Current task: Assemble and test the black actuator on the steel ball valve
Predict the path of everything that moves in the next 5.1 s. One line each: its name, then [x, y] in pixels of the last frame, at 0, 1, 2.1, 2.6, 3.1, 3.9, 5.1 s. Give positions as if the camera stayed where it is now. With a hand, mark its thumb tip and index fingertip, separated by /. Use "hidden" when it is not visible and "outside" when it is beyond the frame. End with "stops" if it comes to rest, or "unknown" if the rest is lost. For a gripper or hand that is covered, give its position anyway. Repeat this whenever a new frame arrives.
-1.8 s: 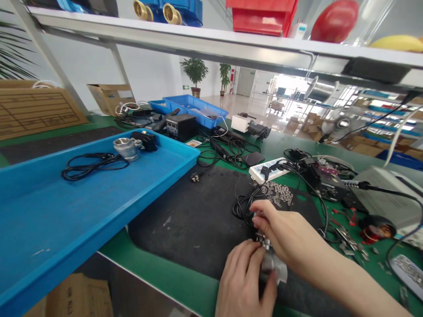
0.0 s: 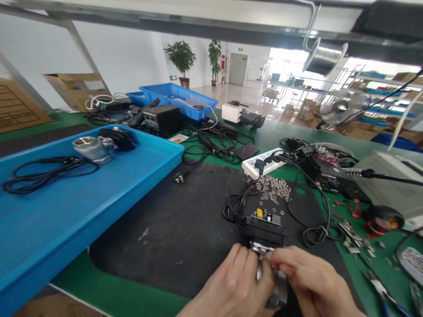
steel ball valve with black actuator: [266, 248] [268, 259] [268, 250] [246, 228] [198, 259] [235, 248] hidden
coiled black actuator cable: [235, 208] [235, 208] [235, 208] [245, 234] [269, 294] [343, 291] [298, 254]
left hand: [276, 302]/[265, 267] [276, 306]/[272, 267] [266, 273]/[264, 263] [227, 244]/[232, 220] [96, 285]/[166, 265] [227, 251]/[232, 249] unknown
right hand: [285, 273]/[277, 284] [239, 262]/[228, 267] [268, 224]/[284, 250] unknown

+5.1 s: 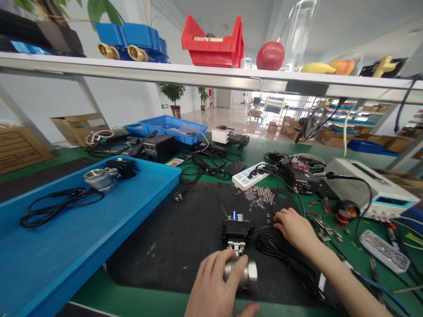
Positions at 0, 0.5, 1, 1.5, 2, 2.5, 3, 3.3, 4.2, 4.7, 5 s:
steel ball valve with black actuator: hidden [242, 244] [244, 240] [240, 231] [242, 239] stops
small steel washer: hidden hidden hidden hidden hidden [267, 215] [273, 214] [259, 240] [249, 241] [244, 241] hidden
right hand: [278, 224]/[278, 224] [277, 224]/[278, 222] [281, 213]/[283, 214] [245, 267]/[251, 264] [270, 219]/[268, 217] [269, 220]/[271, 220] [271, 215]/[273, 213] [258, 241]/[258, 243] [250, 243]/[251, 248] [250, 244]/[244, 248] [253, 248]/[247, 249]

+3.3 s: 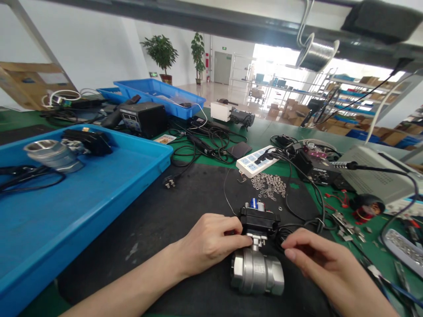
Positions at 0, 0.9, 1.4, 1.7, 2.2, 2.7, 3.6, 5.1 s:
small steel washer: [284, 249] [265, 247] [259, 246] hidden hidden hidden hidden hidden
small steel nut: hidden hidden hidden hidden hidden hidden [264, 194] [263, 244]
left hand: [239, 240]/[251, 242] [234, 228]/[243, 222] [233, 228]/[242, 222] [234, 228]/[242, 224] [235, 230]/[242, 225] [234, 227]/[240, 224] [234, 228]/[240, 227] [240, 250]/[252, 248]
right hand: [284, 253]/[281, 252] [269, 250]/[268, 255] [267, 251]/[258, 254] [271, 256]/[263, 256] [276, 250]/[263, 243] [268, 194]/[271, 194] [262, 194]/[267, 194] [264, 248]/[264, 249]

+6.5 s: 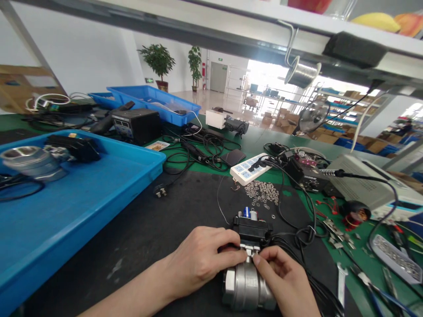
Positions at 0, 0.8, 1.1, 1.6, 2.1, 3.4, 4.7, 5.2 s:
left hand: [235, 259]/[247, 258] [234, 257]/[246, 256] [232, 255]/[244, 255] [234, 258]/[248, 256] [234, 260]/[248, 257] [228, 251]/[232, 250] [234, 256]/[236, 254] [237, 257]/[243, 256]
right hand: [254, 254]/[257, 263] [255, 253]/[256, 265] [256, 254]/[255, 266] [256, 253]/[255, 267] [257, 253]/[256, 266] [261, 253]/[258, 268] [261, 253]/[257, 271] [257, 252]/[254, 271]

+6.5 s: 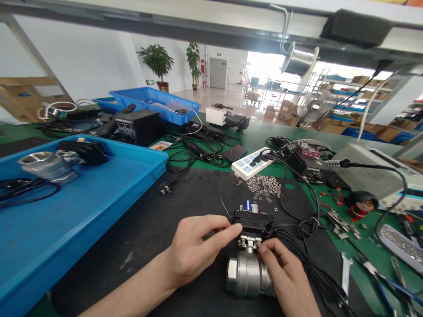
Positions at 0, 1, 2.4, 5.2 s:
left hand: [230, 237]/[242, 231] [232, 240]/[235, 242] [256, 287]/[268, 262] [249, 306]/[255, 269]
right hand: [259, 244]/[257, 259] [258, 244]/[256, 259] [362, 290]/[339, 284] unknown

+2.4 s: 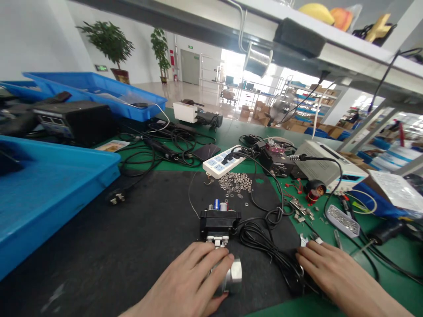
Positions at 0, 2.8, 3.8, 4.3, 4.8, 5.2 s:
steel ball valve with black actuator: [219, 245] [216, 250] [216, 242] [211, 256] [214, 260] [209, 272]
small steel wrench: [303, 250] hidden hidden hidden hidden [189, 234]
left hand: [222, 288]/[233, 260] [213, 311]/[221, 270] [215, 282]/[226, 265] [203, 261]/[199, 253] [199, 253]/[201, 260] [200, 270]/[206, 256]

